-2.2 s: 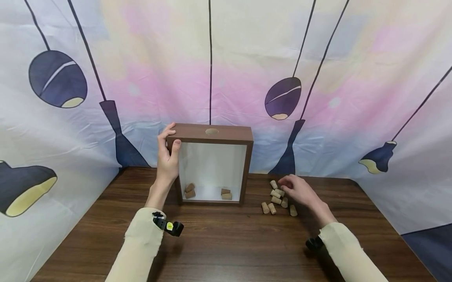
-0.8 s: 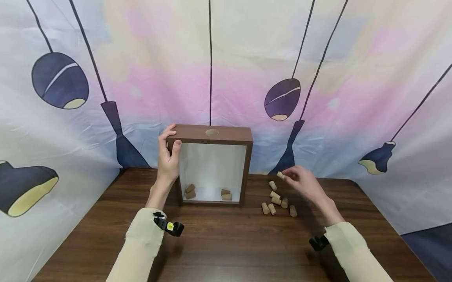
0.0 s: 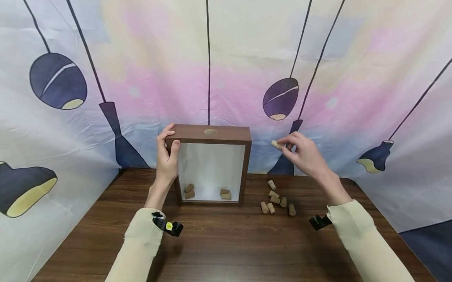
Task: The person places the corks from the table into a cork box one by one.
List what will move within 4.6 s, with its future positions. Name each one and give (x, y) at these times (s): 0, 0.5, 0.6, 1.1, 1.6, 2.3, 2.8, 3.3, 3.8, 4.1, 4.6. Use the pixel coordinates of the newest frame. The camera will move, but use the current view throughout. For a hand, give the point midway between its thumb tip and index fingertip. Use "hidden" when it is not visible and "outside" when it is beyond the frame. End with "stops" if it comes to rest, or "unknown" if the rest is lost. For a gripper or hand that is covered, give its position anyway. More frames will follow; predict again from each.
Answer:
tan cork: (276, 145) (265, 132) (261, 129) (239, 126) (221, 131) (216, 131) (213, 196) stops
right hand: (274, 147) (264, 133) (259, 132) (237, 127) (220, 131) (212, 129) (212, 130) (234, 132) (255, 141) (259, 149) (263, 164)

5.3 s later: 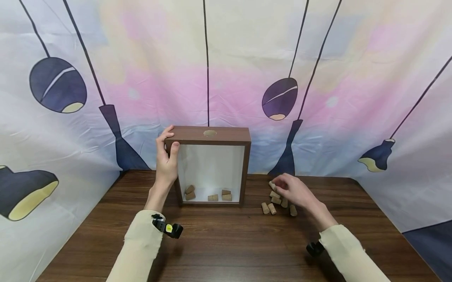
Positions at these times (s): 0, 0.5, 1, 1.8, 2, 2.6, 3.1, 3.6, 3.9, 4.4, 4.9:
tan cork: (275, 201) (275, 201) (275, 200) (275, 200) (274, 201) (274, 201) (273, 197) (273, 187) (271, 181) (268, 166) (264, 144)
right hand: (268, 186) (270, 193) (271, 198) (271, 199) (269, 202) (269, 202) (270, 195) (270, 187) (268, 182) (264, 168) (260, 146)

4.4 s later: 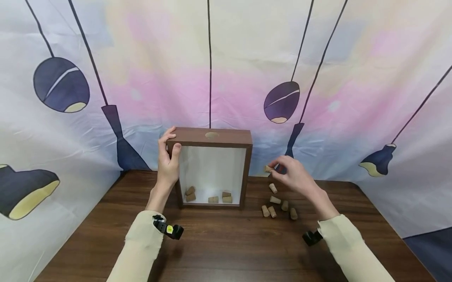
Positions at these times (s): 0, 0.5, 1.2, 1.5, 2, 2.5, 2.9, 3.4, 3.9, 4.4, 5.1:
tan cork: (269, 169) (265, 147) (248, 135) (230, 135) (218, 132) (212, 134) (190, 191) stops
right hand: (265, 171) (262, 149) (245, 134) (227, 133) (214, 131) (208, 131) (216, 131) (247, 137) (264, 154) (266, 174) (266, 186)

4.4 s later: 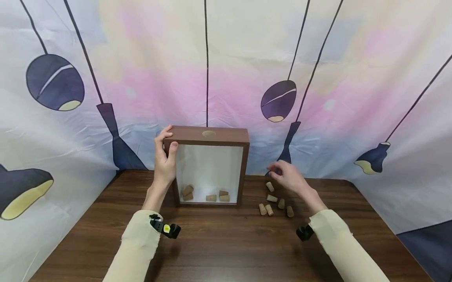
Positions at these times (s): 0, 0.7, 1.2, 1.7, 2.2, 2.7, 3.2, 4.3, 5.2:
tan cork: (270, 186) (269, 185) (270, 184) (270, 177) (268, 163) (265, 148) (257, 129) (209, 127) (213, 190)
right hand: (263, 172) (263, 185) (264, 184) (264, 176) (262, 163) (260, 148) (253, 129) (202, 127) (216, 128)

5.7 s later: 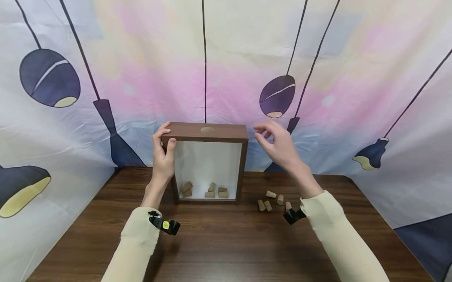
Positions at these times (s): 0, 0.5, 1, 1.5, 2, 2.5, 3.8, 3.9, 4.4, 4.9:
tan cork: (270, 194) (270, 194) (270, 194) (270, 194) (270, 194) (271, 192) (269, 153) (268, 148) (260, 130) (235, 123)
right hand: (249, 132) (257, 156) (260, 174) (263, 187) (263, 193) (265, 191) (262, 153) (262, 149) (253, 130) (228, 123)

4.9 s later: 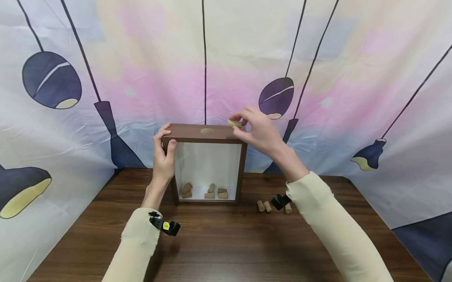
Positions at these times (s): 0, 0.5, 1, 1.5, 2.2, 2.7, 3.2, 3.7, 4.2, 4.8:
tan cork: (234, 124) (217, 127) (193, 186) stops
tan cork: (279, 200) (279, 200) (279, 200) (279, 200) (279, 200) (279, 200) (279, 200) (279, 200) (279, 200) (278, 190)
right hand: (228, 124) (209, 127) (204, 127) (229, 129) (259, 145) (264, 163) (269, 179) (272, 195) (272, 198) (272, 189)

